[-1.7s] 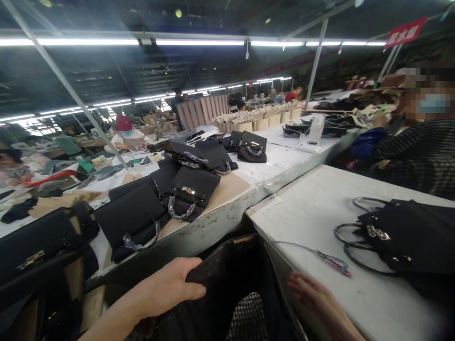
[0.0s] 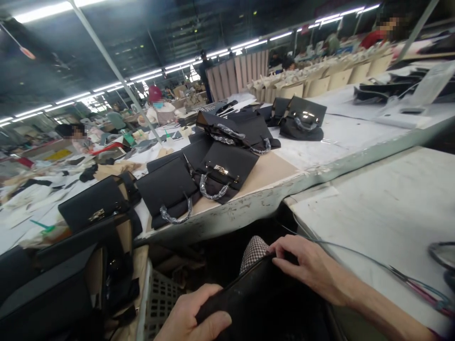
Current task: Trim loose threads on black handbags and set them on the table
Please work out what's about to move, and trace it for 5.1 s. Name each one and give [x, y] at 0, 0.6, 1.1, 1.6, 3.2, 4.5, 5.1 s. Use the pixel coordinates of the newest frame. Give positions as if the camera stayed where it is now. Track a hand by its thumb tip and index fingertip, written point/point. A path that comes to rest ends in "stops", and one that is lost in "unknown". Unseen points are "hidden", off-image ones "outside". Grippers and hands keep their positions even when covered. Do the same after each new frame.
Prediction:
black handbag: [263, 305] [266, 315] [270, 318] [272, 324] [286, 307] [260, 311] [255, 322]
left hand: [228, 315]/[228, 303] [223, 312]/[230, 325] [227, 313]/[230, 323] [219, 324]/[225, 321] unknown
right hand: [276, 257]/[281, 263] [275, 257]/[283, 265] [279, 261]/[287, 269] [278, 259]/[289, 268] [282, 262]/[289, 270] [269, 256]/[278, 256] [247, 282]/[237, 280]

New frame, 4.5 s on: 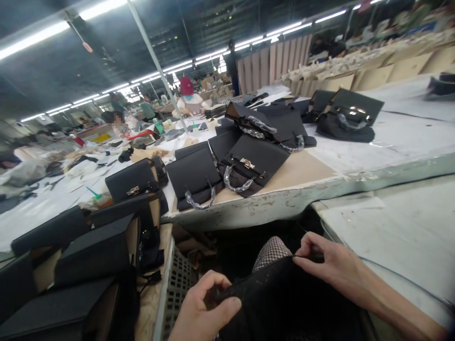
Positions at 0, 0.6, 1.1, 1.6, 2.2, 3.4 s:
black handbag: [284, 305] [281, 313] [280, 314] [286, 320] stops
left hand: [237, 299]/[231, 298] [236, 306]/[231, 310] [238, 313]/[236, 315] [243, 322]/[241, 323] [243, 313]/[239, 324] [242, 320]/[238, 319]
right hand: [297, 256]/[307, 258] [274, 275]/[263, 270] [248, 301]/[248, 299] [253, 311]/[249, 315] [252, 308]/[250, 315] [246, 309]/[246, 315]

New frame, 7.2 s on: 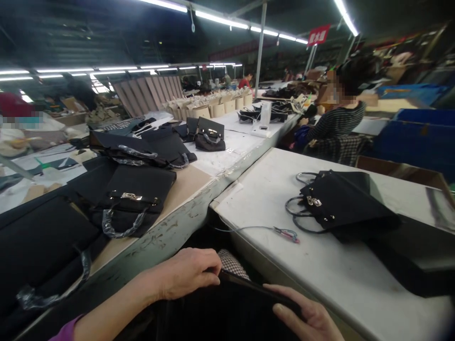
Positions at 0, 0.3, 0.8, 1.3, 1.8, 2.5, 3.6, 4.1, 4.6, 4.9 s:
black handbag: [224, 311] [228, 311] [228, 313] [215, 311] [200, 310] [198, 314] [199, 315] [196, 309] [197, 308] [192, 311]
left hand: [219, 279]/[216, 281] [217, 272]/[213, 275] [217, 273]/[211, 278] [219, 274]/[214, 279] [203, 276]/[200, 279] [202, 276]/[199, 281] [200, 278]/[202, 282] [188, 286]/[196, 273] [186, 278]/[188, 280] [182, 281]/[188, 282]
right hand: [272, 301]/[262, 286] [272, 301]/[262, 286] [270, 295]/[265, 295] [237, 281]/[235, 284] [224, 277]/[224, 286] [224, 279]/[227, 291] [217, 279]/[206, 278] [221, 275]/[221, 285] [216, 275]/[211, 273] [204, 276]/[197, 275]

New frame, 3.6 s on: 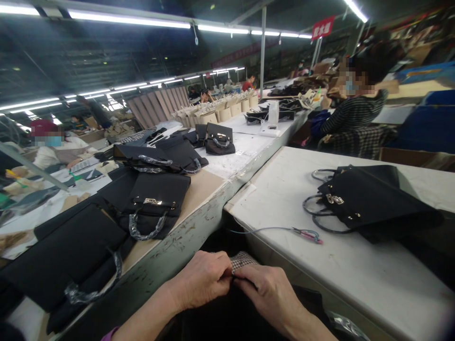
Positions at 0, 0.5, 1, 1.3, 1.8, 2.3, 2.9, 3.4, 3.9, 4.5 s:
black handbag: [227, 314] [224, 308] [224, 307] [220, 310] [220, 306] [232, 305] [239, 309] [240, 307] [243, 304] [232, 303]
left hand: [225, 278]/[227, 282] [215, 286]/[220, 273] [212, 278]/[214, 280] [208, 280]/[215, 282] [209, 277]/[213, 276] [218, 273]/[221, 277] [222, 271]/[224, 276] [227, 269]/[225, 276] [226, 267]/[224, 274] [224, 273]/[220, 263]
right hand: [241, 279]/[231, 279] [245, 276]/[246, 285] [240, 275]/[234, 274] [228, 276]/[222, 276] [235, 271]/[232, 275] [240, 271]/[239, 271] [239, 269]/[241, 272] [243, 268]/[245, 272] [243, 267]/[247, 273] [232, 266]/[234, 276]

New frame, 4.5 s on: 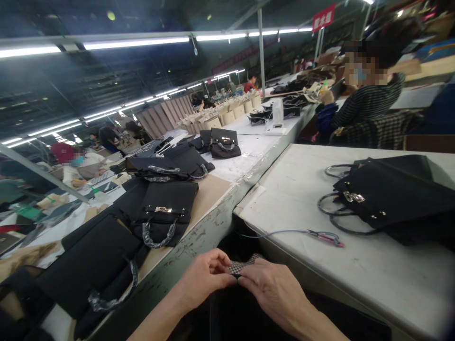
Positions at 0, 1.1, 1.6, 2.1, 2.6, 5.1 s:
black handbag: [245, 314] [256, 314] [253, 315] [279, 311] [298, 322] [275, 283]
left hand: [235, 283]/[231, 271] [241, 282]/[246, 284] [251, 280]/[262, 284] [255, 275]/[251, 288] [259, 276]/[257, 288] [250, 251]/[250, 262]
right hand: [243, 275]/[246, 285] [259, 281]/[257, 285] [261, 278]/[260, 288] [317, 287]/[337, 307] [351, 299]/[328, 290] unknown

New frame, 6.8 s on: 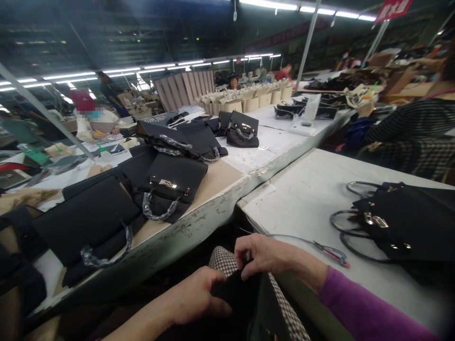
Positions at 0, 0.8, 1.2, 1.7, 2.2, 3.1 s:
black handbag: [245, 311] [241, 315] [240, 313] [243, 315] [237, 318] [238, 321]
left hand: [230, 315]/[238, 302] [231, 282]/[233, 280] [231, 277]/[232, 278] [233, 278]/[233, 280] [227, 283]/[226, 282] [221, 284]/[222, 288]
right hand: [243, 282]/[241, 272] [247, 279]/[236, 271] [252, 277]/[243, 269] [248, 283]/[241, 273] [240, 283]/[237, 279] [237, 285]/[235, 281]

